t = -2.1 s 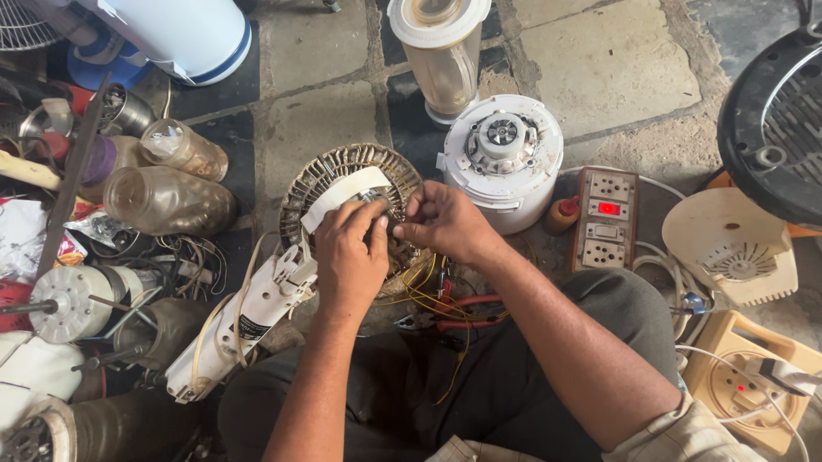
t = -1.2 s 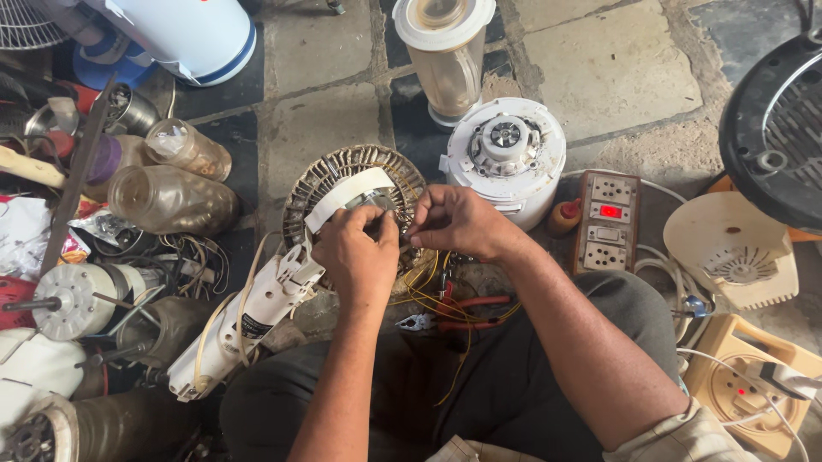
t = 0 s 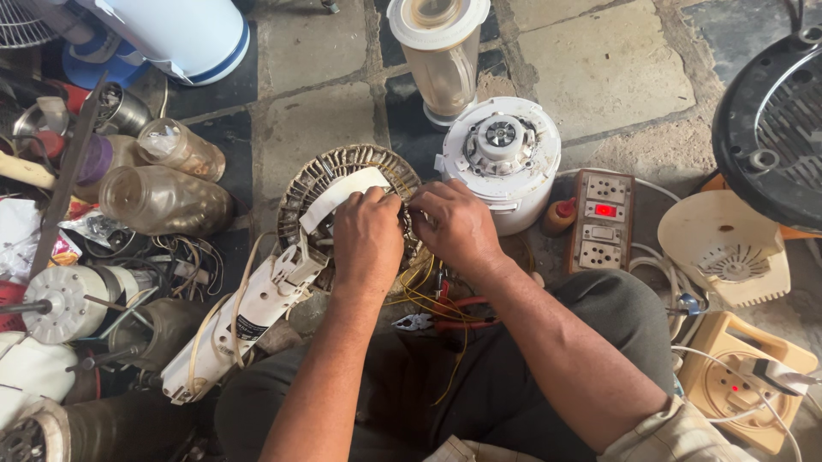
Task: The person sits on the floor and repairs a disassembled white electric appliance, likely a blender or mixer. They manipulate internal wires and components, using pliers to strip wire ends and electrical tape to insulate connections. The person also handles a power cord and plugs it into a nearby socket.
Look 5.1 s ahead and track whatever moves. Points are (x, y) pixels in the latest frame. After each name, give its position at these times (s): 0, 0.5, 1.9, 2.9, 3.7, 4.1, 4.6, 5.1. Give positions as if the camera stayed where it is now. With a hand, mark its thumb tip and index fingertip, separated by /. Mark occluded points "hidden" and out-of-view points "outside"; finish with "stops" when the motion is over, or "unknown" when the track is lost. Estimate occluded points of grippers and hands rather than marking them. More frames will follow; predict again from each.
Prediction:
left hand: (389, 214)/(392, 207) (398, 217)/(396, 207) (400, 218)/(399, 212) (398, 219)/(394, 210) (395, 236)/(412, 212) (404, 227)/(417, 209) (407, 231)/(410, 220) (406, 233)/(410, 220)
right hand: (417, 218)/(415, 205) (414, 213)/(416, 210) (420, 213)/(414, 218) (415, 218)/(416, 205) (429, 232)/(421, 218) (432, 218)/(429, 213) (457, 207)/(458, 198) (437, 226)/(441, 216)

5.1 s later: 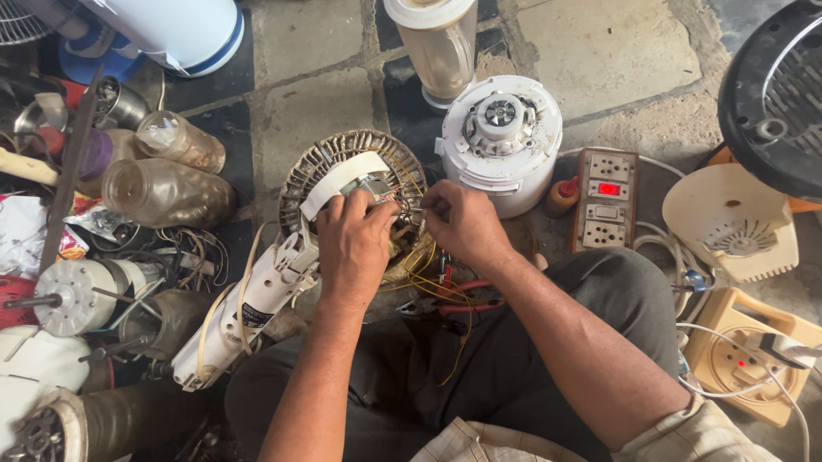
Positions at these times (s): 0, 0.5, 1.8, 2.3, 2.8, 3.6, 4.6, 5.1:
left hand: (394, 221)/(397, 208) (391, 220)/(393, 207) (380, 226)/(387, 209) (381, 229)/(388, 211) (397, 228)/(390, 218) (397, 225)/(386, 221) (385, 222)/(383, 224) (256, 318)/(244, 312)
right hand: (425, 214)/(429, 203) (410, 223)/(419, 214) (408, 227)/(415, 218) (407, 224)/(413, 218) (417, 212)/(413, 218) (408, 223)/(409, 212) (408, 225)/(404, 214) (403, 219)/(405, 213)

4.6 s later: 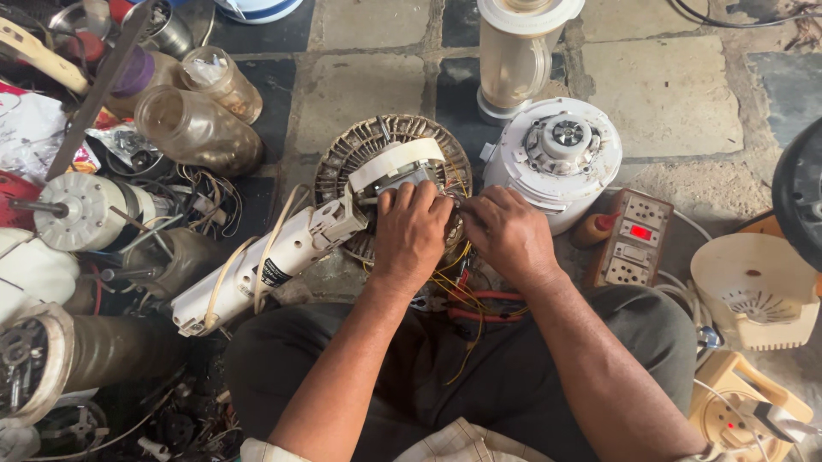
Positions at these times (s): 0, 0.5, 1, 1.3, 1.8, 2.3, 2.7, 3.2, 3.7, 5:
cream power cord: (265, 257) (265, 257) (265, 257) (265, 257) (265, 257) (265, 257) (265, 257) (265, 257) (265, 257) (239, 280)
left hand: (444, 210)/(441, 212) (293, 275)/(284, 266) (288, 290)/(272, 274) (294, 294)/(277, 276) (423, 253)/(409, 267) (387, 235)/(368, 198) (384, 251)/(374, 239) (350, 265)/(344, 267) (278, 322)/(279, 299) (289, 202)/(283, 211)
right hand: (467, 218)/(467, 207) (464, 212)/(468, 206) (540, 206)/(543, 199) (512, 238)/(513, 227) (490, 250)/(495, 240) (483, 252)/(488, 242) (479, 250)/(481, 236) (491, 248)/(496, 236) (517, 239)/(521, 228) (433, 359)/(433, 347)

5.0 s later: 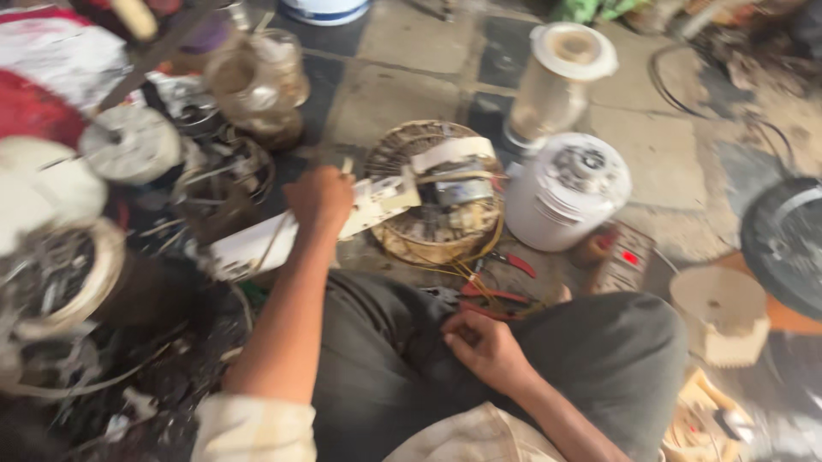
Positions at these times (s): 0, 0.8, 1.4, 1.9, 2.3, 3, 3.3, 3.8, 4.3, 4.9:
cream power cord: (280, 234) (448, 261) (489, 270) (502, 287) (515, 303) (468, 312) (510, 309) (492, 295) (493, 296) (431, 277)
left hand: (354, 177)/(342, 185) (391, 346)/(386, 336) (319, 349)/(321, 353) (328, 304)/(327, 262) (594, 405)/(599, 401) (434, 345)/(432, 319) (451, 365)/(457, 333) (487, 393)/(488, 370) (344, 252)/(340, 230) (281, 240)/(277, 214)
right hand: (448, 340)/(448, 332) (571, 13)/(558, 37) outside unknown

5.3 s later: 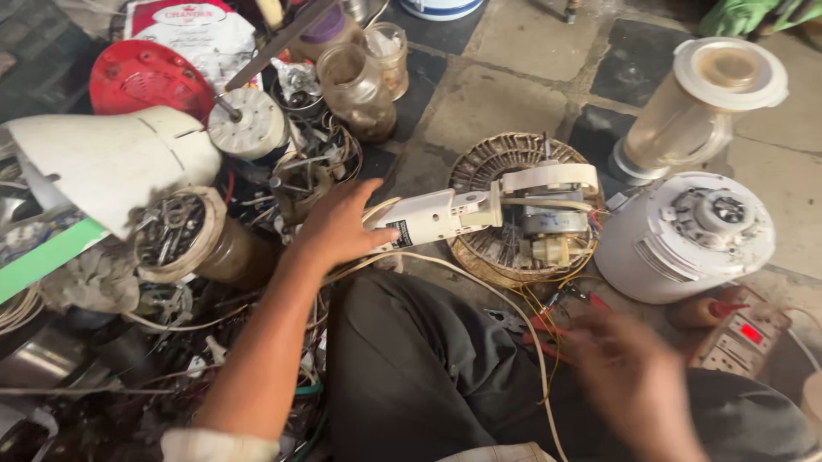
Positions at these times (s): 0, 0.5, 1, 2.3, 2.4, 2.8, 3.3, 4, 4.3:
white disassembled wall fan: (478, 209) (474, 225) (471, 227) (466, 224) (467, 226) (479, 217) stops
left hand: (389, 237)/(373, 181) (378, 267)/(373, 218) (378, 271)/(376, 221) (380, 268)/(364, 223) (384, 270)/(369, 228) (388, 271)/(376, 217) (391, 273)/(382, 216) (392, 273)/(370, 215) (387, 272)/(366, 234)
right hand: (587, 343)/(594, 316) (519, 375)/(515, 351) (516, 375)/(511, 351) (493, 351)/(490, 319) (464, 313)/(466, 266) (436, 261)/(437, 202) stops

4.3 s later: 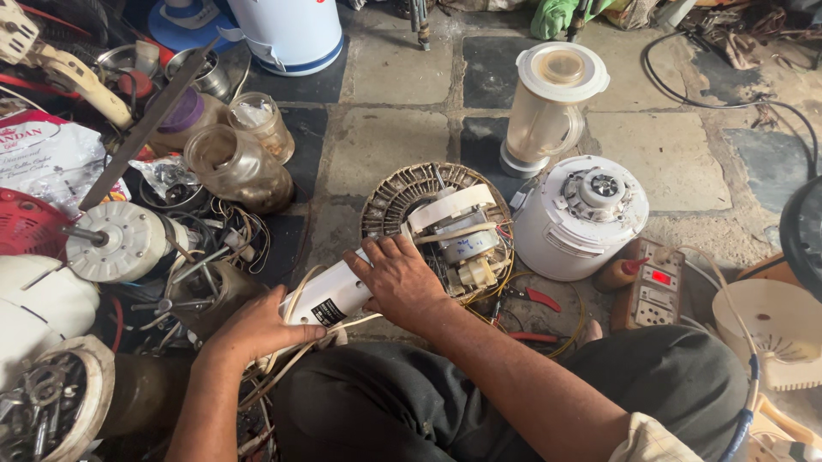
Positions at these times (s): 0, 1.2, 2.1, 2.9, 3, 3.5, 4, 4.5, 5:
cream power cord: (356, 322) (356, 322) (356, 322) (356, 322) (356, 322) (356, 322) (356, 322) (356, 322) (476, 344)
white disassembled wall fan: (398, 245) (397, 245) (398, 247) (399, 247) (399, 246) (399, 246) (399, 246) (388, 246) (381, 246)
left hand: (322, 335)/(290, 300) (321, 337)/(281, 297) (321, 345)/(288, 289) (321, 343)/(279, 302) (323, 342)/(278, 302) (323, 340)/(267, 298) (325, 341)/(273, 305) (299, 317)/(269, 299) (270, 310)/(260, 305)
right hand: (365, 308)/(348, 250) (366, 309)/(348, 252) (367, 310)/(348, 253) (368, 310)/(349, 253) (368, 309)/(349, 254) (368, 311)/(350, 253) (367, 310)/(349, 253) (621, 258)/(624, 239) (657, 275)/(660, 253)

